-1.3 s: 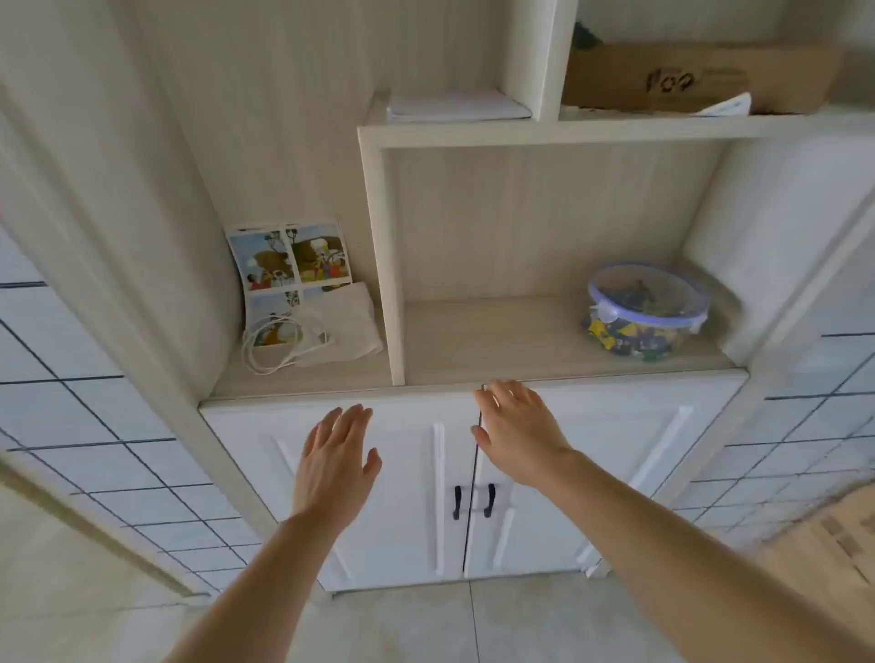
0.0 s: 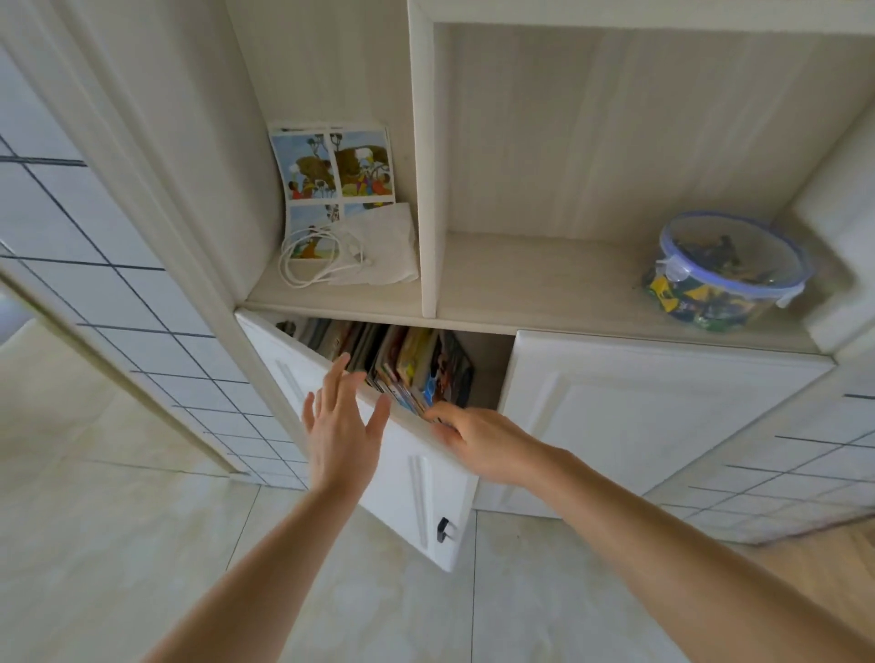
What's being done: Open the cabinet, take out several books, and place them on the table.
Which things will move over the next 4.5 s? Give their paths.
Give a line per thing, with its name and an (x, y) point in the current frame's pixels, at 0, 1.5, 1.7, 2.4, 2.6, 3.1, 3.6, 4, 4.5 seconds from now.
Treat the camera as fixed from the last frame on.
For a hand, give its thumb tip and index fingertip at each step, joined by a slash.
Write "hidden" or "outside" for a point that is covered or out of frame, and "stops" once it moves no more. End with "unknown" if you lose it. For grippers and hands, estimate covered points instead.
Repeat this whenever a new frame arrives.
white cabinet door with black handle: (387, 458) (287, 465) (281, 461) (214, 488) stops
left hand: (385, 393)/(366, 376) (122, 501)/(152, 414) (118, 481)/(146, 412) (315, 430)/(328, 406) (376, 434)/(379, 415) (416, 414)/(398, 391) (414, 413)/(400, 389) (417, 411)/(398, 380) (442, 413)/(424, 384)
right hand: (435, 422)/(425, 416) outside/(80, 552) outside/(80, 549) (413, 460)/(413, 465) (434, 412)/(436, 423) (397, 349)/(432, 363) (393, 352)/(415, 364) (383, 361)/(407, 368) (428, 370)/(436, 367)

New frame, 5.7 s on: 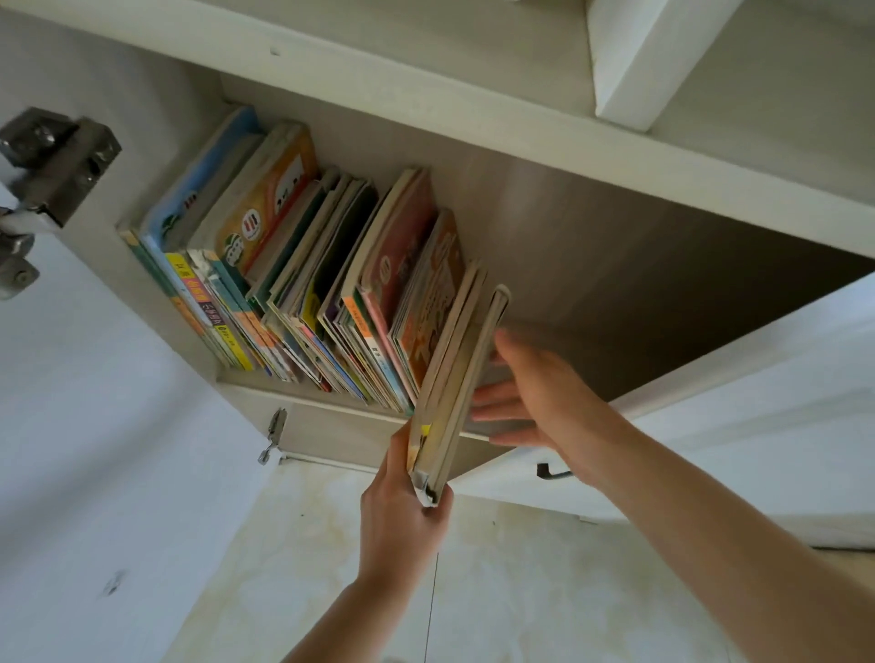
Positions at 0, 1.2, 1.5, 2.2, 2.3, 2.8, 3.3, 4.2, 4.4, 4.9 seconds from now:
stack of books with blue cover on top: (458, 380) (411, 406) (391, 505) outside hidden hidden hidden hidden hidden hidden
left hand: (448, 488)/(423, 431) (384, 475)/(364, 445) (309, 561)/(319, 502) unknown
right hand: (484, 341)/(477, 359) (455, 393)/(483, 331) (462, 453)/(499, 396) unknown

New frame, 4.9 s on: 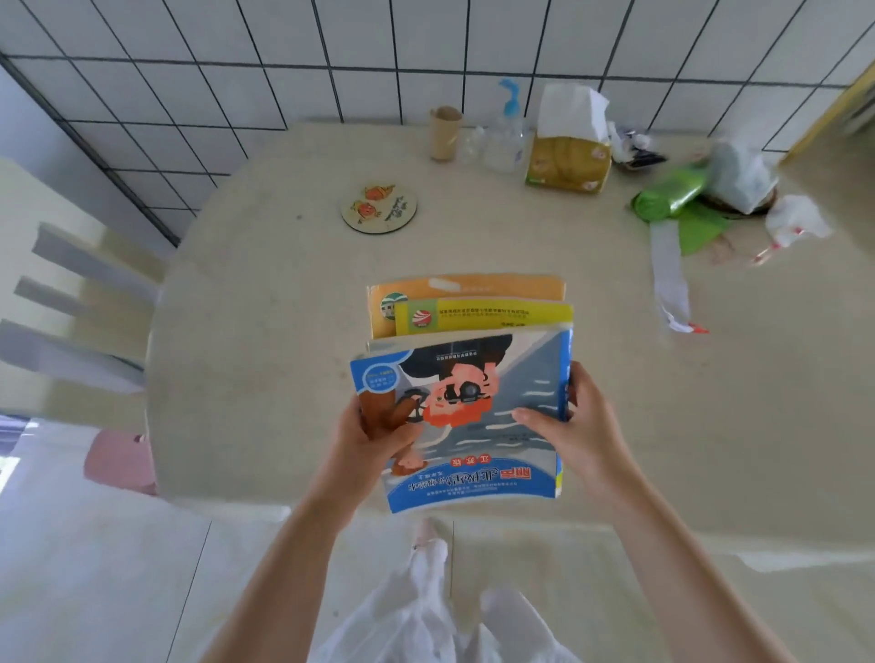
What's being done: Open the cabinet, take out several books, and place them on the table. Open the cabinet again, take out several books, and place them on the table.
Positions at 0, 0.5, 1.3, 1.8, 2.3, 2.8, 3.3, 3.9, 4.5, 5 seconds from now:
stack of books with blue cover on top: (468, 403) (443, 369) (441, 377) (453, 333) (452, 341) (450, 340) (446, 336) (446, 336) (446, 336) hidden
left hand: (418, 431)/(414, 402) (383, 390)/(372, 354) (382, 397)/(372, 374) (400, 336)/(395, 324) (415, 324)/(407, 323) (412, 325)/(400, 330) (397, 301)/(379, 289) (488, 387)/(494, 386) outside outside
right hand: (517, 414)/(535, 379) (480, 394)/(490, 364) (486, 403)/(486, 377) (502, 329)/(506, 319) (492, 329)/(500, 323) (493, 328)/(503, 324) (515, 321)/(524, 307) (560, 449)/(570, 425) outside unknown

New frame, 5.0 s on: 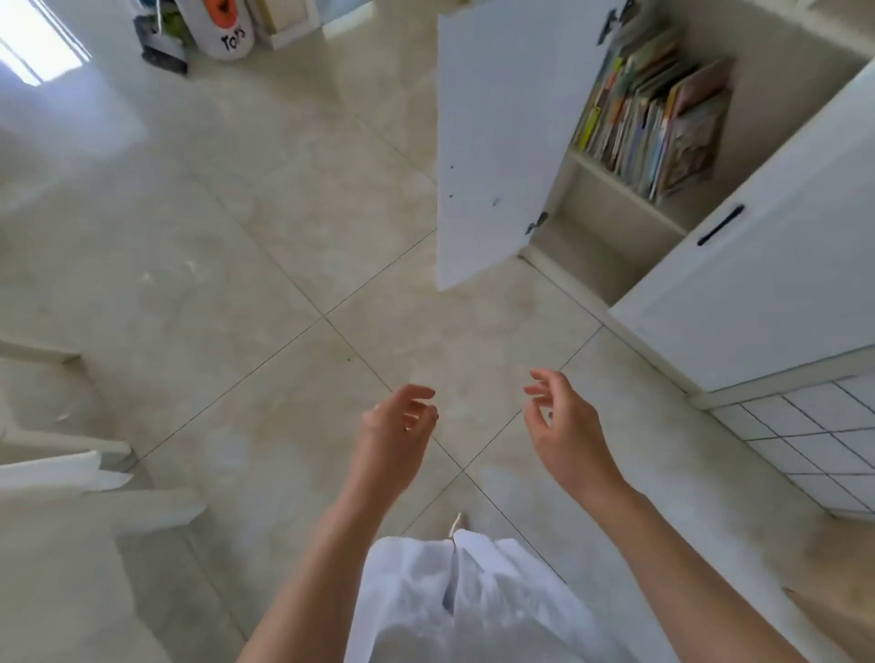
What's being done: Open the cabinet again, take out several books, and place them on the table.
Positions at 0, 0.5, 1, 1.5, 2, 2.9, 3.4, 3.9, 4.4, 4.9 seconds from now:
stack of books with orange picture book on top: (690, 134) (690, 134) (690, 134) (690, 134) (697, 129) (727, 142) (714, 141) (706, 161) (683, 185) (652, 189)
left hand: (429, 411)/(439, 402) (522, 272)/(534, 261) (626, 149)/(637, 142) (671, 139)/(670, 118) (678, 137)/(682, 98) (710, 167)/(698, 132) (702, 159)/(689, 134) (683, 166)/(680, 146) (657, 175)/(657, 162) (630, 180)/(638, 163)
right hand: (530, 402)/(529, 375) (648, 278)/(658, 261) (717, 149)/(720, 153) (714, 83)/(709, 109) (685, 87)/(683, 108) (708, 96)/(730, 109) (707, 105)/(714, 107) (700, 121)/(719, 114) (698, 156)/(712, 141) (688, 161)/(691, 152)

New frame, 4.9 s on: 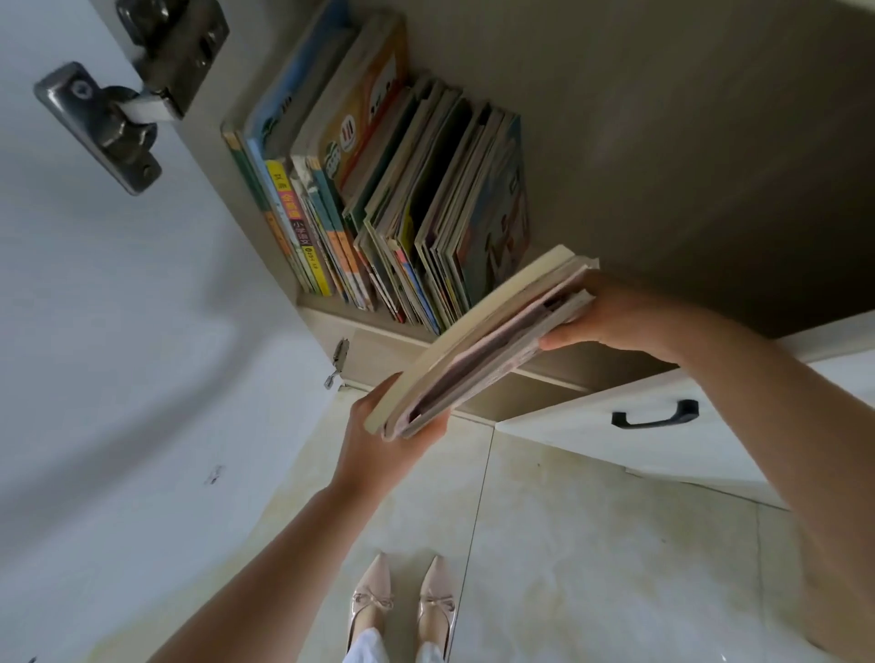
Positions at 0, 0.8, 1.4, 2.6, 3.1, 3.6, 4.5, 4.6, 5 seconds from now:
stack of books with orange picture book on top: (481, 344) (412, 522) outside hidden hidden hidden hidden hidden hidden
left hand: (440, 410)/(439, 378) (286, 507)/(248, 448) unknown
right hand: (537, 344)/(531, 311) (528, 465)/(504, 423) unknown

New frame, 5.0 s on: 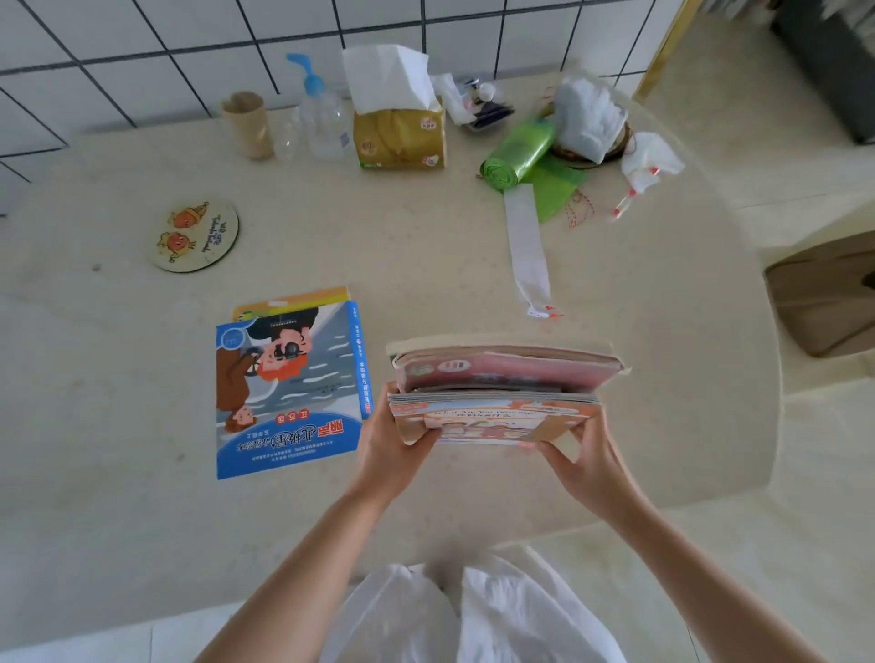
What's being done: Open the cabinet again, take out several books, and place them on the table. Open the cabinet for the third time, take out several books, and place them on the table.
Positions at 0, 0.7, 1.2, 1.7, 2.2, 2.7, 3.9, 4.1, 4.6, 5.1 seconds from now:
stack of books with orange picture book on top: (499, 396) (461, 383) (293, 383) (279, 380) (278, 381) (263, 381) hidden hidden hidden hidden
left hand: (440, 429)/(421, 397) (422, 431)/(376, 386) (246, 410)/(228, 385) (234, 406)/(225, 388) (234, 411)/(222, 395) (208, 399)/(162, 369) outside outside outside unknown
right hand: (536, 441)/(559, 396) (526, 398)/(527, 366) (358, 381)/(345, 372) (331, 377)/(321, 375) (332, 374)/(341, 366) (339, 397)/(363, 376) outside outside unknown

